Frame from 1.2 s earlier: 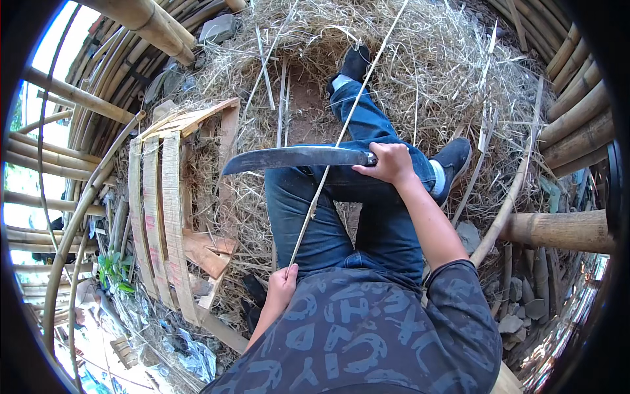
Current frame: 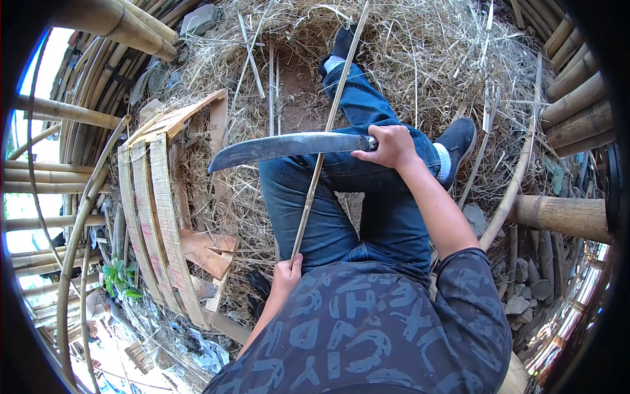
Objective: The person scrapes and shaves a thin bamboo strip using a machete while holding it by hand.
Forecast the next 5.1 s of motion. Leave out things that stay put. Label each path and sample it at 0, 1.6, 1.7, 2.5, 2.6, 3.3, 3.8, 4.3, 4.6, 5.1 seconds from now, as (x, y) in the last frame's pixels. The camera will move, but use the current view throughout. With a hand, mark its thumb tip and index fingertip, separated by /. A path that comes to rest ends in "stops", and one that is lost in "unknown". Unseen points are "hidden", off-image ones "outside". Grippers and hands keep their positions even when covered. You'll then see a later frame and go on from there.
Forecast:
machete: (305, 143) (293, 156) (293, 156) (300, 124) (303, 123) (305, 124) (304, 130) (330, 85) (325, 89) (348, 77)
thin bamboo strip: (329, 128) (332, 141) (331, 142) (327, 141) (329, 140) (328, 146) (324, 155) (330, 151) (328, 143) (335, 131)
left hand: (300, 254)/(295, 272) (303, 255)/(301, 269) (303, 255)/(301, 269) (301, 253)/(300, 269) (301, 254)/(301, 269) (299, 258)/(299, 271) (295, 268)/(296, 278) (292, 278)/(291, 287) (288, 280)/(288, 291) (285, 285)/(281, 298)
right hand: (353, 153)/(380, 142) (345, 160)/(375, 144) (345, 160)/(375, 143) (354, 141)/(381, 130) (356, 140)/(383, 129) (358, 141)/(385, 128) (357, 138)/(384, 126) (367, 126)/(390, 125) (368, 121)/(391, 117) (394, 109)/(416, 109)

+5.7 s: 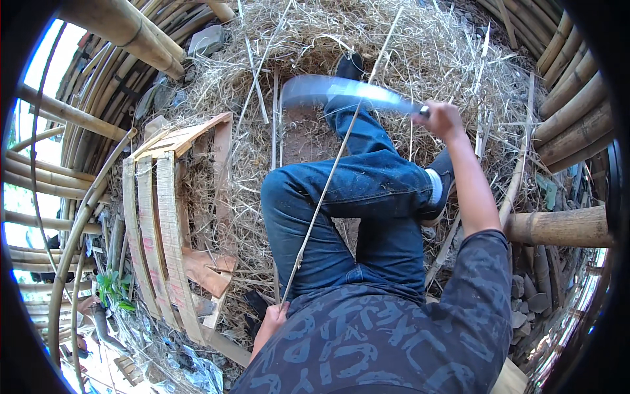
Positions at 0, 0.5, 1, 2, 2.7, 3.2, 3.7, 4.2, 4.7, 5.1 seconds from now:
machete: (362, 94) (387, 57) (437, 30) (442, 134) (405, 157) (404, 159) (438, 150) (389, 83) (375, 98) (340, 129)
thin bamboo strip: (342, 150) (341, 147) (354, 156) (353, 149) (337, 149) (328, 166) (355, 161) (363, 155) (359, 162) (343, 162)
left hand: (287, 301)/(283, 313) (290, 300)/(289, 309) (293, 297)/(291, 304) (293, 294)/(288, 307) (291, 279)/(287, 301) (292, 279)/(285, 301) (295, 283)/(285, 300) (297, 282)/(291, 294) (298, 283)/(293, 293) (296, 281)/(286, 298)
right hand: (410, 117)/(430, 116) (428, 100)/(449, 103) (458, 68)/(478, 83) (439, 173)/(434, 193) (400, 196)/(403, 211) (399, 198)/(403, 210) (408, 209)/(410, 204) (405, 130)/(413, 136) (396, 151)/(400, 152) (367, 180)/(369, 178)

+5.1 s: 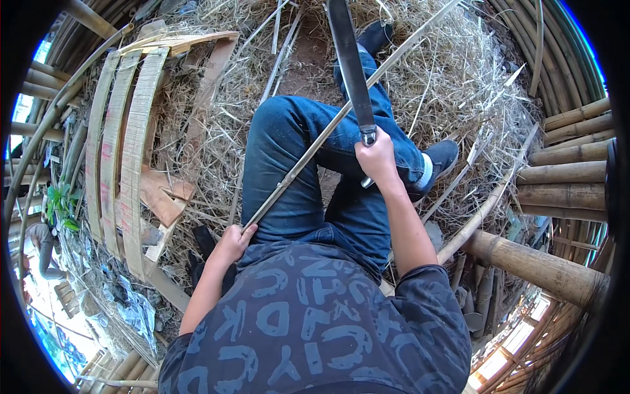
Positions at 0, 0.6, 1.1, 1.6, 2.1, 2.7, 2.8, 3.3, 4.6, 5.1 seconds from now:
machete: (355, 81) (358, 80) (342, 87) (403, 62) (429, 74) (393, 92) (395, 92) (419, 83) (374, 98) (367, 105)
thin bamboo strip: (341, 115) (334, 113) (334, 117) (350, 130) (351, 133) (343, 130) stops
left hand: (256, 226)/(240, 243) (257, 225)/(245, 240) (257, 226)/(248, 237) (258, 230)/(248, 240) (256, 233)/(246, 240) (255, 231)/(248, 239) (255, 230)/(248, 239) (251, 247)/(244, 248) (255, 243)/(249, 238) (255, 242)/(249, 240)
right hand: (364, 139)/(367, 138) (385, 132)/(384, 124) (380, 146)/(378, 137) (409, 111)/(411, 113) (418, 119)/(420, 121) (394, 139)/(396, 139) (392, 140)/(394, 140) (417, 131)/(421, 130) (394, 156)/(391, 146) (384, 166)/(383, 153)

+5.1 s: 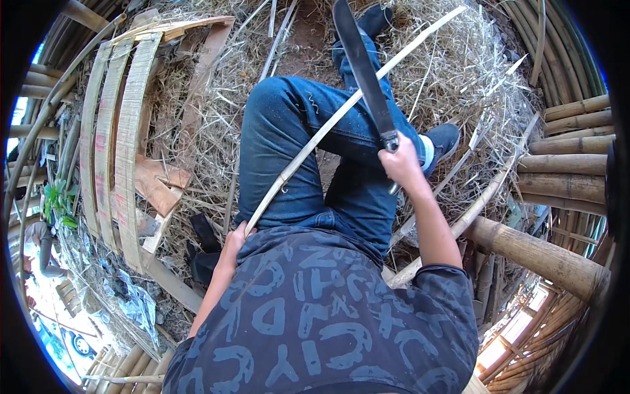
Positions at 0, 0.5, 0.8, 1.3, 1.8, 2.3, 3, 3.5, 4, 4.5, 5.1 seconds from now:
machete: (369, 87) (341, 105) (341, 106) (378, 82) (300, 119) (361, 97) (355, 113) (354, 97) (314, 120) (280, 152) (290, 144)
thin bamboo strip: (342, 111) (339, 113) (340, 112) (348, 111) (343, 109) (336, 117) (324, 119) (328, 116) (337, 108) stops
left hand: (254, 229)/(248, 227) (255, 228)/(248, 224) (256, 227)/(248, 225) (255, 225)/(249, 230) (256, 225)/(253, 227) (256, 226)/(251, 227) (253, 224)/(249, 225) (255, 223)/(249, 226) (255, 223)/(250, 226) (255, 223)/(247, 229) (258, 215)/(249, 223)
right hand: (387, 148)/(385, 135) (370, 171)/(369, 154) (363, 176)/(365, 164) (381, 141)/(392, 134) (352, 173)/(359, 161) (365, 159)/(375, 144) (359, 177)/(365, 164) (370, 161)/(373, 151) (344, 185)/(347, 171) (336, 202)/(333, 188) (343, 198)/(341, 181)

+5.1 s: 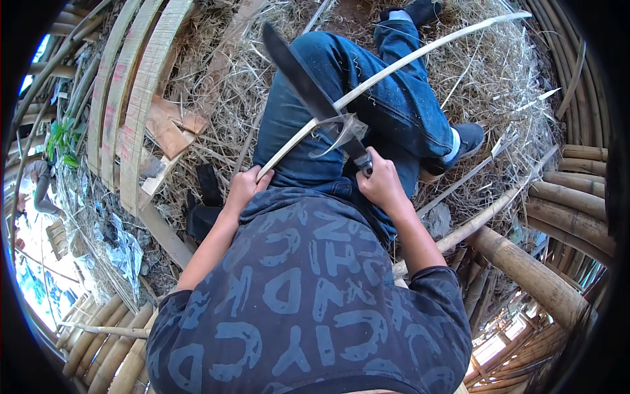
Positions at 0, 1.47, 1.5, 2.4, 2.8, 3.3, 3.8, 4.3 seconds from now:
machete: (320, 104) (417, 65) (412, 64) (301, 111) (386, 44) (316, 83) (345, 53) (324, 58)
thin bamboo strip: (372, 81) (388, 81) (388, 81) (347, 92) (344, 92) (341, 84) (338, 82) (348, 75)
right hand: (363, 170)/(364, 152) (404, 123)/(411, 124) (400, 125)/(409, 125) (341, 139)/(365, 133) (410, 105)/(430, 112) (357, 112)/(385, 112) (384, 86)/(410, 94) (368, 88)/(396, 94)

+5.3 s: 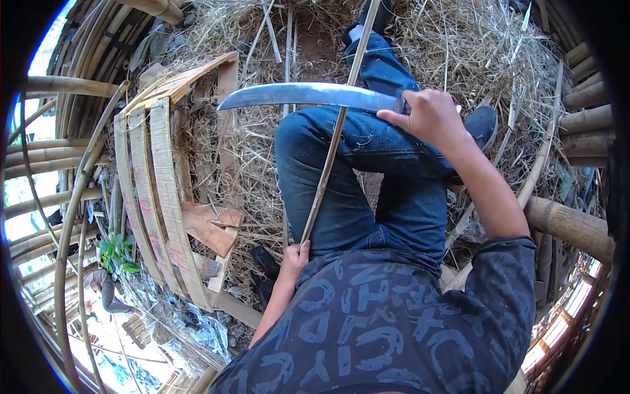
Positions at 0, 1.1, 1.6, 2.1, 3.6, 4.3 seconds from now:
machete: (330, 95) (315, 112) (316, 99) (325, 79) outside (320, 80)
thin bamboo strip: (341, 118) (350, 108) (346, 110) (342, 105) (353, 77) (339, 73)
right hand: (378, 119)/(414, 112) (372, 125)/(404, 112) (377, 105)/(409, 94) (382, 90)/(414, 84) (413, 31)/(442, 40) (372, 87)/(403, 77)

